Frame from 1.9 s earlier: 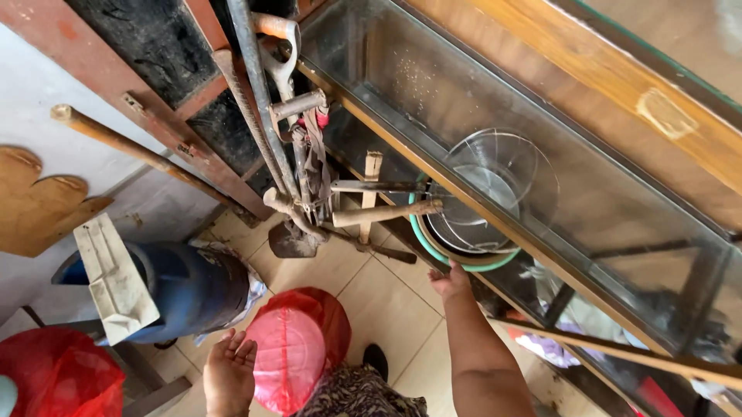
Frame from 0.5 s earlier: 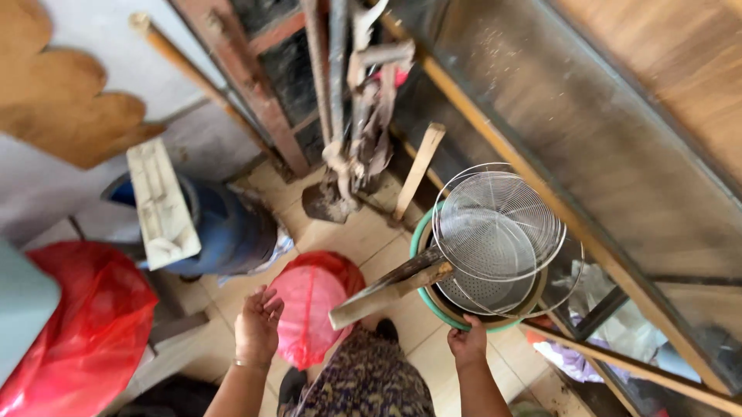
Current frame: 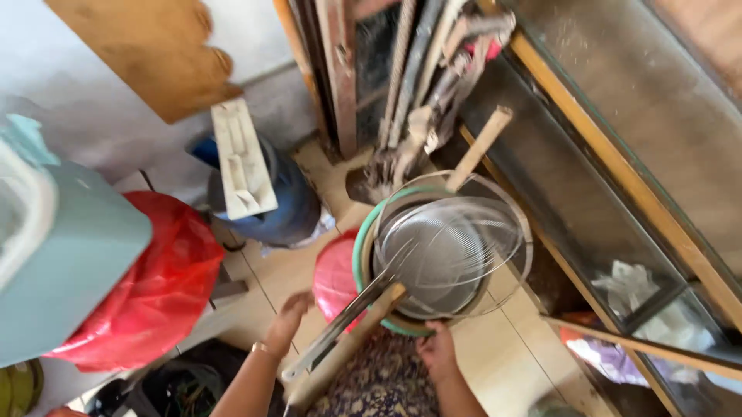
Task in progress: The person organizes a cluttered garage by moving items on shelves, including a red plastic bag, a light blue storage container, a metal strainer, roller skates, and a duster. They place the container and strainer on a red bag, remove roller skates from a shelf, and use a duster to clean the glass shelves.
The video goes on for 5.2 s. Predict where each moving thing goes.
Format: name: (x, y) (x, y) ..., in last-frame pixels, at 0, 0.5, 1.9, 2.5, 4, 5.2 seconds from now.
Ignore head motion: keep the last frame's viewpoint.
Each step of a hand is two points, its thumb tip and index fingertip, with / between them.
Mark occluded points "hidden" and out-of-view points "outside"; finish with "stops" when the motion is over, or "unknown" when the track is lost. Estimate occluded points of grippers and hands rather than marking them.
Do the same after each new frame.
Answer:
green basin stack with wire strainers: (431, 257) (361, 231) (260, 132) (251, 133) (251, 133) hidden
left hand: (306, 301)/(315, 296) (202, 333)/(221, 321) (185, 366)/(203, 352) (182, 351)/(198, 338) (375, 324)/(391, 320) outside
right hand: (430, 324)/(429, 322) (380, 296)/(381, 295) (305, 168)/(309, 181) (331, 189)/(345, 211) outside outside

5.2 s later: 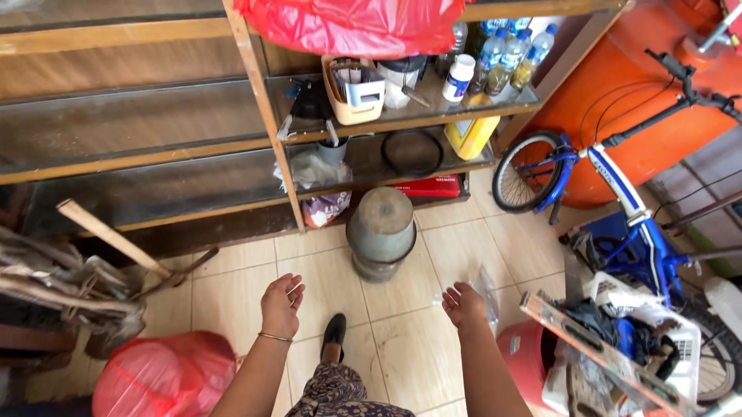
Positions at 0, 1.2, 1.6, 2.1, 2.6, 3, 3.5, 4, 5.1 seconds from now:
nested tan and blue plastic baskets: (354, 89) hidden hidden (387, 143) (412, 183) (406, 216) (405, 220) (404, 220) (390, 223)
left hand: (287, 278)/(287, 275) (224, 240)/(227, 236) (232, 232)/(235, 228) (247, 236)/(248, 230) (268, 261)/(270, 255) (264, 294)/(266, 288) (253, 315)/(256, 307) (268, 294)/(269, 289) (232, 268)/(236, 262)
right hand: (462, 280)/(458, 283) (353, 128)/(354, 128) (358, 124)/(359, 123) (382, 169)/(388, 161) (420, 225)/(423, 221) (415, 254)/(421, 248) (415, 256)/(419, 251) (413, 256)/(413, 258) (355, 171)/(353, 175)

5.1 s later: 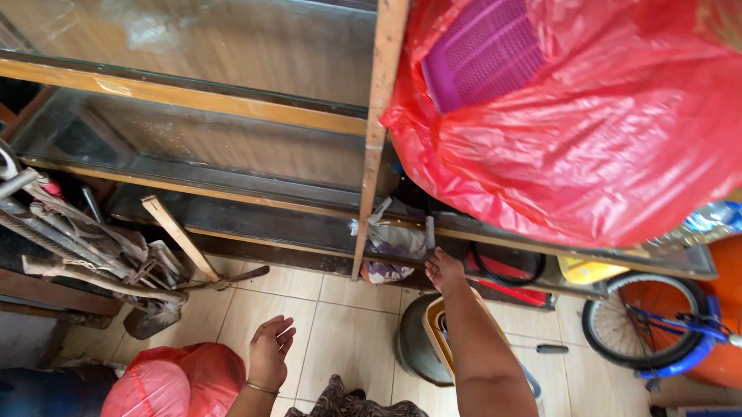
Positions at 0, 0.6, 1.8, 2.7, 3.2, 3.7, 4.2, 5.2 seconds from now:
black forked metal bracket: (403, 211) (414, 205) (481, 314) (488, 343) (485, 340) stops
left hand: (275, 325)/(282, 317) (261, 329)/(267, 320) (289, 370)/(294, 358) (297, 375)/(305, 365) (300, 377)/(307, 366) (300, 374)/(306, 364) (310, 373)/(319, 363) (340, 319)/(345, 304)
right hand: (438, 248)/(434, 249) (450, 232)/(444, 233) (518, 356)/(507, 348) (515, 382)/(500, 384) (504, 385)/(509, 395) (510, 380)/(530, 387) (565, 387)/(572, 393) (635, 358)/(618, 347)

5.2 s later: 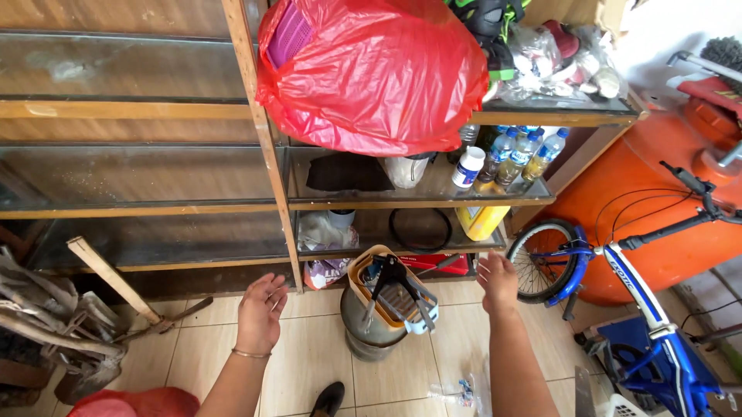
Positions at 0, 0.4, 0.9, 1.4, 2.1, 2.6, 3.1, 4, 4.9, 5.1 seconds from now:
red plastic bag with purple basket inside: (371, 72) (371, 72) (376, 71) (378, 72) (375, 82) (373, 73) (366, 77) (362, 72) (359, 65) (355, 80)
green inline skate: (489, 29) (489, 29) (489, 29) (489, 29) (489, 29) (489, 29) (498, 1) (546, 23) (618, 201) (624, 252)
left hand: (266, 287)/(270, 276) (278, 208)/(277, 206) (298, 85)/(275, 116) (303, 102)/(298, 114) (307, 120)/(298, 128) (303, 118)/(295, 129) (297, 137)/(304, 127) (293, 133)/(287, 122) (288, 116)/(259, 143) (293, 155)/(272, 168)
right hand: (495, 254)/(488, 254) (474, 170)/(468, 177) (477, 141)/(457, 150) (457, 145)/(450, 144) (483, 144)/(475, 152) (507, 74)/(543, 66) (497, 68)/(516, 77) (528, 112)/(538, 123) (584, 279)/(596, 286) (607, 332)/(618, 336)

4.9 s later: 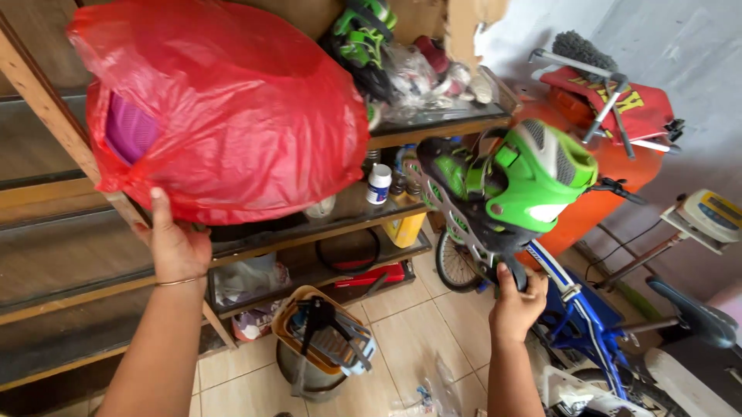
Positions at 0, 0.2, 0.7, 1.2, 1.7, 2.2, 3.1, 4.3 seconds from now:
red plastic bag with purple basket inside: (226, 114) (225, 130) stops
green inline skate: (504, 191) (527, 235) (556, 301) (548, 291) (503, 237) (487, 227) (502, 238) (502, 275)
green inline skate: (362, 44) (362, 44) (362, 44) (362, 44) (362, 44) (344, 57) (353, 58) (398, 246)
left hand: (157, 186)/(132, 221) (176, 227)/(157, 246) (371, 224)/(370, 214) (384, 145)/(363, 133) (369, 116)/(344, 85) (355, 120)/(334, 64) (389, 105)/(359, 83) (413, 322)/(367, 282)
right hand: (499, 265)/(511, 268) (531, 306)/(541, 305) (573, 376)/(584, 376) (573, 369)/(585, 369) (535, 307)/(545, 306) (522, 291)/(534, 287) (534, 302)/(547, 299) (543, 339)/(554, 335)

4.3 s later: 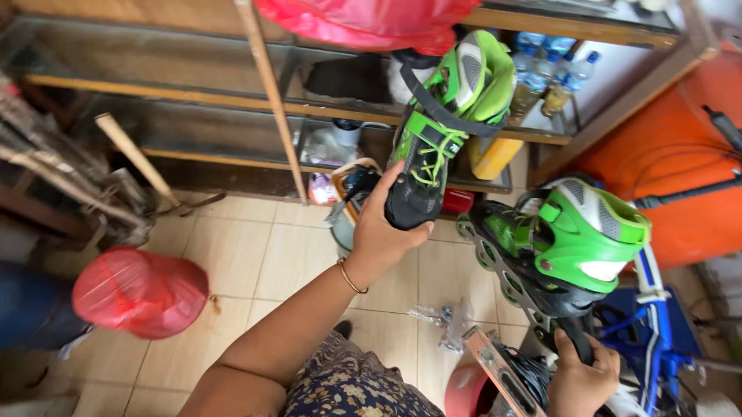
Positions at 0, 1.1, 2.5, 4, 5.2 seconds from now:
green inline skate: (559, 249) (221, 288) outside hidden hidden
green inline skate: (446, 127) (138, 299) outside outside hidden
left hand: (426, 227)/(402, 165) (106, 398)/(45, 389) outside (185, 301)/(156, 288) (281, 186)/(271, 181)
right hand: (562, 335)/(577, 340) (268, 326)/(290, 312) outside (365, 292)/(355, 296) (497, 229)/(513, 226)

